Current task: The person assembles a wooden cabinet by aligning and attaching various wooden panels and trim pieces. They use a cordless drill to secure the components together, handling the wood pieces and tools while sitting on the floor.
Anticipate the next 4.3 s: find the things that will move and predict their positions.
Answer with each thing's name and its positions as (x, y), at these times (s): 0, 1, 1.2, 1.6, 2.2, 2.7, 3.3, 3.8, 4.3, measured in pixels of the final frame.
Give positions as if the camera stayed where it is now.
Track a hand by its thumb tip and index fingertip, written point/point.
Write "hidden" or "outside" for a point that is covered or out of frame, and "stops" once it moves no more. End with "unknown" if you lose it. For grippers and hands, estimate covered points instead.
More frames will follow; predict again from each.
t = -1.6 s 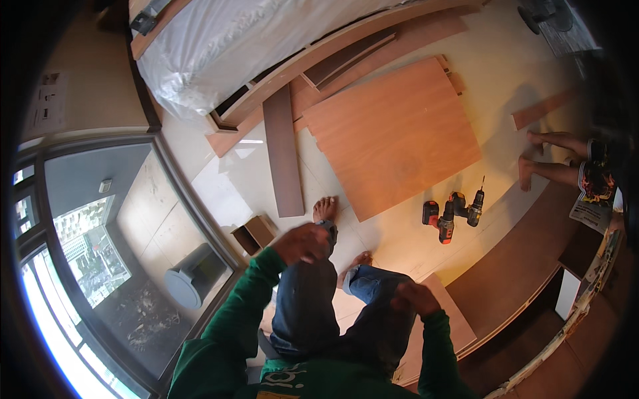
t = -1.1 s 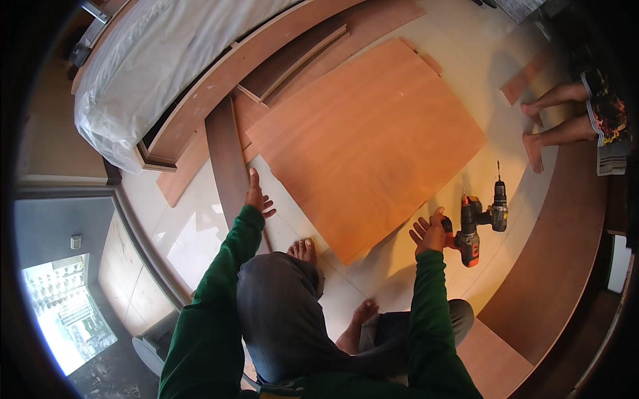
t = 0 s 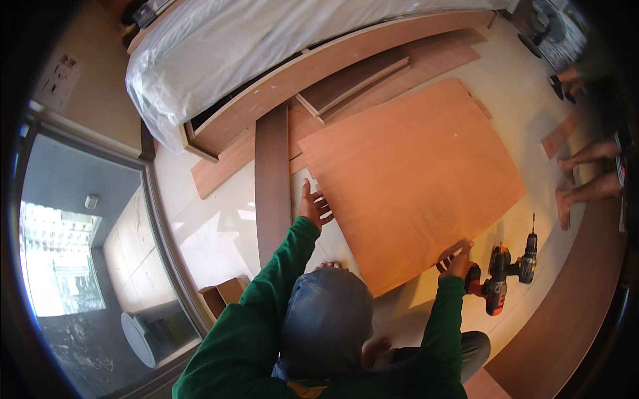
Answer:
large plywood panel: (411, 180) (419, 181) (421, 180) (420, 182) (421, 180) (428, 184) (408, 154) (455, 188) (511, 231)
left hand: (305, 179)/(327, 192) (349, 214)/(363, 219) (351, 214)/(369, 218) (361, 246)/(374, 247) (376, 267)/(382, 255) (362, 263)/(373, 248) (298, 199)/(340, 211) (334, 288)/(455, 290) (474, 284)/(493, 300)
right hand: (472, 242)/(457, 246) (460, 233)/(461, 235) (463, 236)/(463, 242) (460, 236)/(457, 237) (459, 231)/(457, 235) (472, 225)/(466, 224) (501, 174)/(496, 166) unknown

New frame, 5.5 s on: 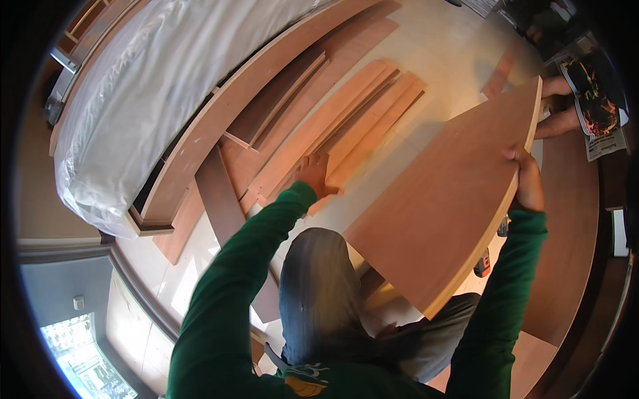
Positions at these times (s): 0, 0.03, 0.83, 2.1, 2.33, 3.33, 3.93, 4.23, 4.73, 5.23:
narrow wooden slat: (375, 143) (375, 143) (385, 149) (395, 163) stops
wide light wooden plank: (361, 133) (361, 133) (362, 142) (373, 145) (373, 145) (373, 145) (381, 146) (351, 127) (338, 123) (331, 129)
slim light wooden plank: (318, 125) (318, 125) (318, 125) (318, 125) (321, 124) (360, 148) (362, 148) (330, 123) (319, 120) (315, 123)
left hand: (342, 182)/(329, 154) (341, 187)/(328, 155) (348, 194)/(349, 175) (320, 170)/(293, 144) (318, 161)/(294, 138) (348, 193)/(323, 169) (355, 192)/(333, 163) (325, 169)/(304, 136) (315, 159)/(295, 128) (344, 172)/(331, 144)
right hand: (511, 151)/(505, 146) (513, 153)/(506, 148) (520, 159)/(514, 158) (515, 151)/(509, 147) (512, 148)/(506, 140) (512, 150)/(507, 139) (510, 148)/(505, 142) (507, 141)/(501, 136) (507, 141)/(500, 139) (509, 145)/(506, 145)

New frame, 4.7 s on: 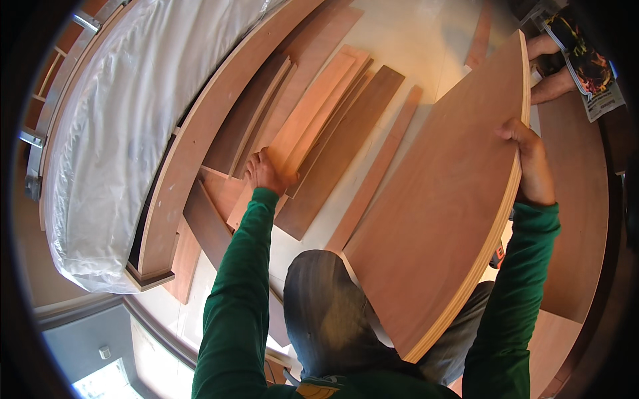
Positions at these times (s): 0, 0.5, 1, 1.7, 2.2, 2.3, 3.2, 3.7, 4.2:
large plywood panel: (447, 199) (449, 201) (452, 204) (455, 206) (460, 206) (457, 206) (389, 198) (364, 184) (367, 187)
narrow wooden slat: (378, 167) (378, 167) (376, 165) (334, 150) (326, 166) (326, 166) hidden hidden hidden
left hand: (294, 176)/(266, 148) (328, 184)/(305, 158) (356, 212)/(344, 196) (318, 193)/(310, 177) (356, 244)/(363, 268) (361, 247)/(372, 262) (258, 235)/(267, 231) (268, 212)/(267, 212) (257, 215)/(259, 218)
right hand: (505, 125)/(496, 123) (508, 131)/(504, 130) (511, 134)/(503, 122) (515, 139)/(506, 141) (520, 148)/(500, 136) (523, 150)/(503, 138) (501, 214)/(489, 181) (466, 196)/(452, 173) (441, 203)/(429, 190)

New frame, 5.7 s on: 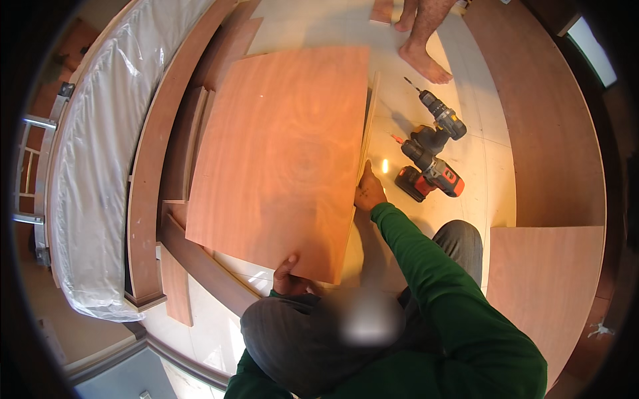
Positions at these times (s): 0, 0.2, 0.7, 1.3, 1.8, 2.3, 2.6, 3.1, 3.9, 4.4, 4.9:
large plywood panel: (280, 155) (284, 155) (283, 156) (287, 157) (283, 160) (282, 170) (288, 172) (273, 171) (290, 173) (291, 169) (288, 181)
thin wooden batten: (361, 165) (362, 179) (356, 185) (359, 195) (358, 189) hidden hidden hidden hidden hidden hidden
left hand: (291, 256)/(302, 243) (294, 256)/(303, 242) (293, 255)/(302, 242) (298, 254)/(305, 243) (303, 259)/(309, 249) (325, 260)/(343, 257) (328, 258)/(345, 258) (337, 262)/(344, 260) (334, 268)/(342, 268) stops
right hand: (350, 183)/(372, 162) (353, 175)/(372, 154) (361, 159)/(368, 144) (367, 152)/(371, 147) (367, 149)/(359, 142) (349, 155)/(370, 153) (353, 151)/(373, 149) (353, 150)/(362, 144) (349, 175)/(358, 176) (349, 176)/(367, 172) (349, 172)/(366, 166)

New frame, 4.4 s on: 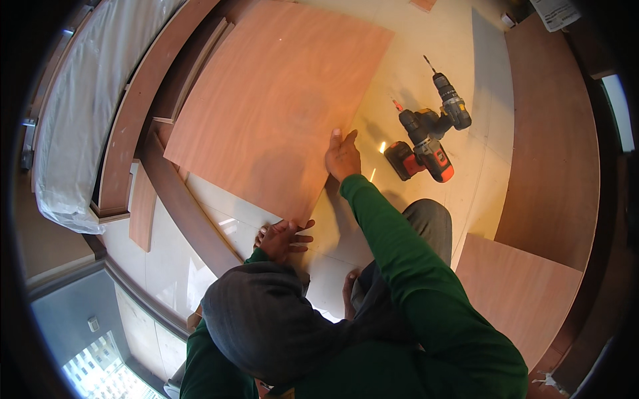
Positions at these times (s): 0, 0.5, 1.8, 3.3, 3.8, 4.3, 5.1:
large plywood panel: (280, 105) (273, 116) (270, 100) (273, 105) (278, 94) (278, 102) (280, 103)
red and black cordless drill: (422, 152) (422, 152) (459, 107) (419, 28) (409, 37) stops
left hand: (293, 221)/(303, 220) (295, 220)/(304, 221) (262, 251)/(256, 260) (291, 231)/(304, 212) (294, 223)/(314, 210) (298, 220)/(305, 207) (303, 218)/(304, 209)
right hand: (337, 131)/(358, 135) (339, 127)/(358, 128) (461, 107)/(470, 87) (408, 16)/(420, 7) (371, 23)/(387, 26) (378, 19)/(382, 26) (379, 18)/(382, 25)

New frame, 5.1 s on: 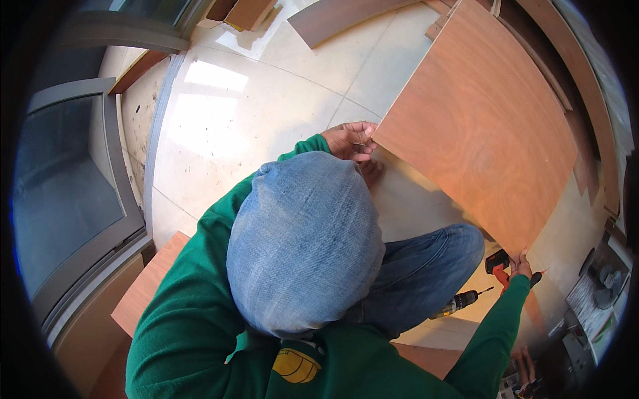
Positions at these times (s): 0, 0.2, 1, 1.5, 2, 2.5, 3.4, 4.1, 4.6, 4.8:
large plywood panel: (481, 128) (483, 128) (489, 131) (496, 127) (495, 131) (490, 132) (482, 121) (489, 130) stops
left hand: (372, 129)/(381, 131) (372, 131)/(380, 131) (371, 126)/(382, 130) (375, 140)/(387, 132) (380, 138)/(388, 142) (367, 129)/(376, 136) (375, 128)/(371, 126) unknown
right hand: (527, 250)/(520, 249) (527, 253)/(520, 251) (530, 253)/(522, 253) (531, 256)/(524, 257) (528, 258)/(522, 258) (519, 252)/(513, 253) (533, 242)/(531, 249) (394, 302)/(417, 297) (496, 272)/(499, 273) (510, 275)/(510, 274)

